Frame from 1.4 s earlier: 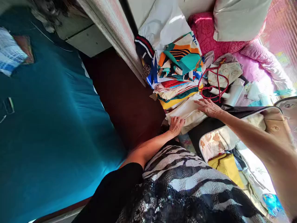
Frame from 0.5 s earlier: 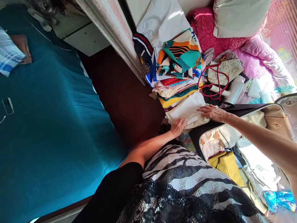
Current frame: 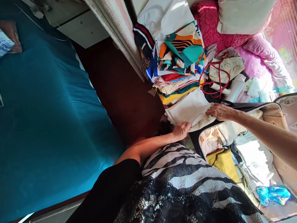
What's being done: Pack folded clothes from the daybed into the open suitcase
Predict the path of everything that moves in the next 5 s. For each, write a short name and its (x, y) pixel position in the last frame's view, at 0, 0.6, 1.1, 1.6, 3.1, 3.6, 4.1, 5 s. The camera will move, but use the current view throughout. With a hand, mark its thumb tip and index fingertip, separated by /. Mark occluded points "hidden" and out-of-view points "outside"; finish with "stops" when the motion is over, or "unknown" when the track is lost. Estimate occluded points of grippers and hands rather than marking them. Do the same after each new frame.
cream folded garment: (190, 111) (188, 111) (194, 107) (199, 120) outside (240, 173) (213, 147) (219, 147)
left hand: (187, 130)/(189, 128) (182, 116)/(183, 117) (183, 125)/(183, 123) (183, 126)/(189, 120) outside (242, 155)/(242, 150) (228, 137)/(232, 130) (205, 134)/(210, 132)
right hand: (212, 114)/(209, 117) (198, 100)/(194, 101) (210, 108)/(206, 109) (211, 115)/(207, 116) outside (238, 176)/(238, 168) (215, 150)/(218, 146) (211, 154)/(215, 145)

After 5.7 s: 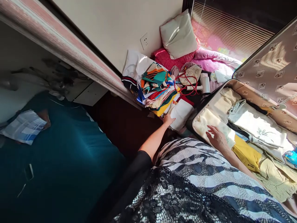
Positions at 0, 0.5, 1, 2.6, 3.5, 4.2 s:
plain white folded garment: (181, 114) (178, 113) (206, 117) (247, 156) (244, 159) (244, 159)
left hand: (175, 119)/(171, 116) (178, 115)/(178, 112) (200, 121)/(198, 114) (251, 156)/(248, 149) (233, 130)/(227, 132) (174, 116)/(167, 110)
right hand: (207, 132)/(205, 127) (186, 117)/(183, 117) (218, 120)/(212, 116) (263, 165)/(268, 169) (245, 170)/(247, 157) (245, 163)/(243, 156)

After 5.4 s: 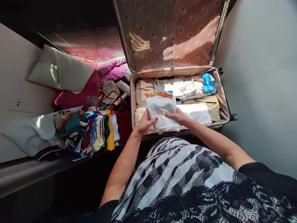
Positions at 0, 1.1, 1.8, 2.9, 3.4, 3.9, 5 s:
white garment with orange print: (162, 112) (210, 107) (210, 110) stops
red and black knit clothes: (124, 126) (124, 126) (126, 124) (111, 136) (145, 127) (202, 90) (201, 81)
left hand: (158, 118)/(155, 105) (153, 124)/(151, 122) (130, 131)/(123, 130) (110, 147)/(115, 133) (129, 138)/(137, 127) (183, 94)/(184, 90) (190, 96)/(192, 82)
right hand: (163, 116)/(163, 110) (203, 122)/(203, 111) (189, 120)/(189, 116) (117, 104)/(114, 116) (156, 117)/(154, 112) (213, 86)/(210, 82) (200, 90)/(202, 81)

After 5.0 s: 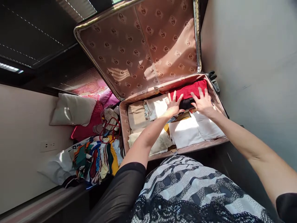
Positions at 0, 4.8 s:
red and black knit clothes: (189, 94) (193, 88)
teal and orange patterned garment: (83, 157) (163, 115)
left hand: (184, 110)/(182, 94) (156, 117)/(150, 109)

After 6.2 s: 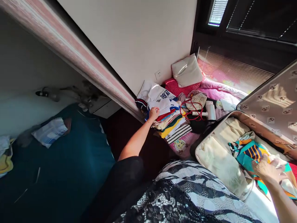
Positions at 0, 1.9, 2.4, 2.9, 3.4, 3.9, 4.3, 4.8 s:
teal and orange patterned garment: (258, 161) (229, 148) stops
white shirt with blue trim: (162, 108) (161, 108) (167, 108) (161, 105) (154, 102) (157, 98) (253, 137) (247, 177)
left hand: (161, 111)/(161, 109) (174, 105)/(171, 105) (168, 112)/(166, 103) (160, 94)/(161, 94) (155, 92)/(156, 95) (156, 82)/(156, 87) unknown
right hand: (249, 155)/(256, 146) (196, 136)/(197, 132) (200, 141)/(201, 138) (187, 126)/(186, 123) (165, 109)/(171, 94) (177, 108)/(181, 104) (285, 143)/(262, 138) (243, 191)/(247, 187)

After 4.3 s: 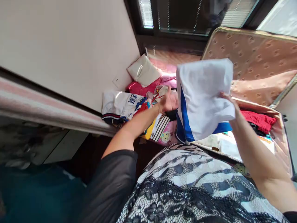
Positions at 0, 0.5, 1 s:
white shirt with blue trim: (204, 99) (209, 128) (210, 128)
right hand: (220, 94)/(210, 98) (218, 140)/(219, 136) (221, 140)/(220, 135)

